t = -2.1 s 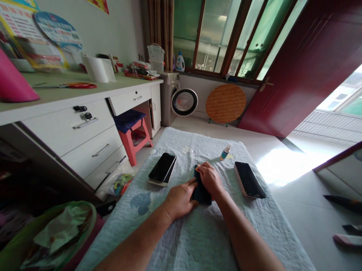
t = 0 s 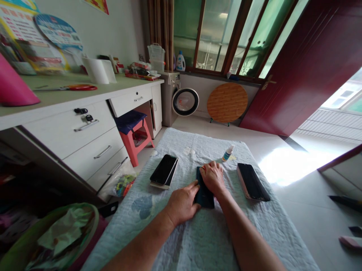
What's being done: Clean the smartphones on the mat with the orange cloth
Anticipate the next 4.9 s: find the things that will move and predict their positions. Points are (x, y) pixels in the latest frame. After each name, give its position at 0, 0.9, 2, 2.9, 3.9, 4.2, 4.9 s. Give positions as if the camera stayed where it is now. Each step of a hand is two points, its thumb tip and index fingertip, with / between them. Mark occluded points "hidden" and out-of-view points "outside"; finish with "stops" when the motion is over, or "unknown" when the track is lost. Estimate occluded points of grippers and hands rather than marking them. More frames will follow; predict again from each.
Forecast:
orange cloth: (218, 165) (212, 165) (196, 166) (208, 168) (212, 197) (211, 204) (204, 185)
right hand: (201, 168)/(203, 170) (197, 171)/(196, 167) (199, 169)/(193, 166) (211, 169)/(208, 170) (215, 197)/(213, 204) (214, 207)/(212, 213) (203, 195)/(198, 192)

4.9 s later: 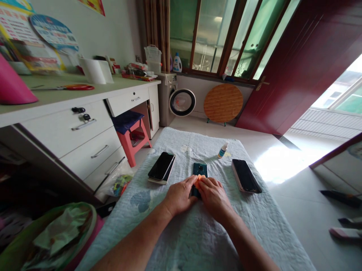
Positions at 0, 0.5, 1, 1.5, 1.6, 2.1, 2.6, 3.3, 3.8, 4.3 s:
orange cloth: (200, 179) (199, 175) (198, 166) (202, 165) (201, 165) (196, 171) (194, 164) (198, 173) (201, 180) (201, 174)
teal-backed smartphone: (200, 178) (199, 176) (198, 185) (200, 182) (200, 183) (199, 183) (199, 186) (199, 175) (200, 181) (200, 183)
left hand: (194, 198)/(199, 176) (194, 197)/(199, 175) (195, 199)/(197, 178) (195, 199)/(197, 181) (195, 199)/(197, 181) (196, 199)/(198, 183) (199, 200)/(193, 173) (197, 198)/(190, 167) (196, 200)/(197, 179) (197, 200)/(198, 179)
right hand: (199, 188)/(195, 186) (197, 192)/(191, 180) (198, 177)/(195, 166) (205, 174)/(201, 167) (205, 174)/(200, 167) (200, 172)/(194, 173) (194, 168)/(190, 170) (193, 194)/(190, 196) (205, 180)/(201, 183) (203, 178)/(199, 180)

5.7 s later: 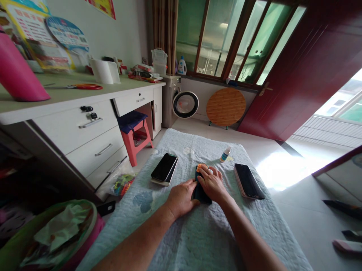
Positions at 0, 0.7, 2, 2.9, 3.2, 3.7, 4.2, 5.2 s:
right hand: (200, 177)/(197, 170) (196, 175)/(191, 173) (202, 177)/(201, 170) (196, 174)/(196, 166) (197, 175)/(193, 169) (197, 175)/(191, 175) (195, 171)/(192, 168) (202, 180)/(203, 171)

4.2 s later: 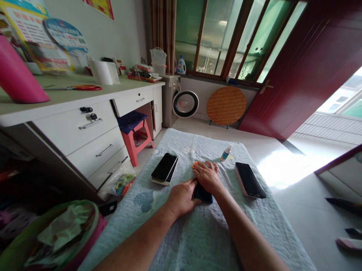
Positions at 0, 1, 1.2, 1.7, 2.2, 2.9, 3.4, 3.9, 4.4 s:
orange cloth: (196, 166) (209, 169) (205, 170) (198, 168) (204, 171) (205, 174) (203, 181) (208, 170) (210, 186)
teal-backed smartphone: (201, 190) (202, 185) (200, 186) (200, 190) (201, 186) (201, 185) stops
right hand: (196, 170)/(192, 167) (203, 179)/(203, 170) (199, 181)/(198, 171) (200, 178)/(195, 171) (201, 180)/(198, 174) (204, 182)/(200, 177) (205, 193)/(199, 189) (208, 179)/(204, 170) (216, 197)/(203, 186)

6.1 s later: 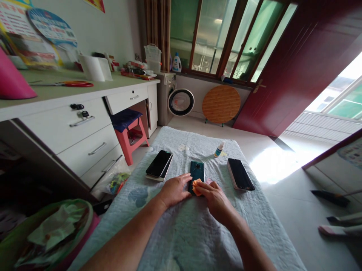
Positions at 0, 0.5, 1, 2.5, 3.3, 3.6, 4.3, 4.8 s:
orange cloth: (197, 186) (191, 185) (198, 193) (212, 185) (216, 176) (212, 177) (220, 189) (220, 189)
left hand: (190, 194)/(194, 178) (185, 190)/(194, 179) (189, 191)/(195, 180) (187, 192)/(195, 180) (193, 195)/(194, 179) (192, 195)/(194, 180) (191, 179)/(194, 172) (191, 179)/(194, 175)
right hand: (205, 193)/(191, 186) (193, 194)/(185, 192) (202, 195)/(198, 199) (213, 187)/(211, 184) (221, 180)/(215, 178) (214, 178)/(211, 180) (202, 185)/(200, 179) (204, 182)/(208, 172)

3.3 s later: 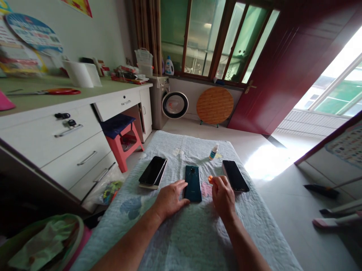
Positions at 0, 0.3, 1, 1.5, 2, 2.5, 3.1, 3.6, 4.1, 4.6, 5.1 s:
orange cloth: (211, 180) (207, 181) (215, 193) stops
teal-backed smartphone: (193, 184) (193, 183) (192, 183) (193, 184) (198, 187) (212, 182) (241, 173) (242, 173) (235, 169) (233, 169) (232, 168)
left hand: (188, 202)/(189, 184) (188, 201)/(189, 185) (185, 185)/(188, 177) (186, 185)/(189, 180) (181, 178)/(183, 174) (187, 190)/(189, 188) (194, 204)/(195, 201) (197, 210)/(199, 211) (196, 214)/(200, 212) (197, 211)/(199, 211) (193, 215)/(204, 206)
right hand: (215, 184)/(210, 182) (209, 182)/(206, 185) (197, 190)/(196, 184) (199, 187)/(203, 176) (203, 188)/(200, 179) (219, 186)/(214, 173) (245, 178)/(238, 167) (255, 172)/(240, 164) (232, 172)/(240, 166) (229, 171)/(238, 168) (228, 171)/(237, 167)

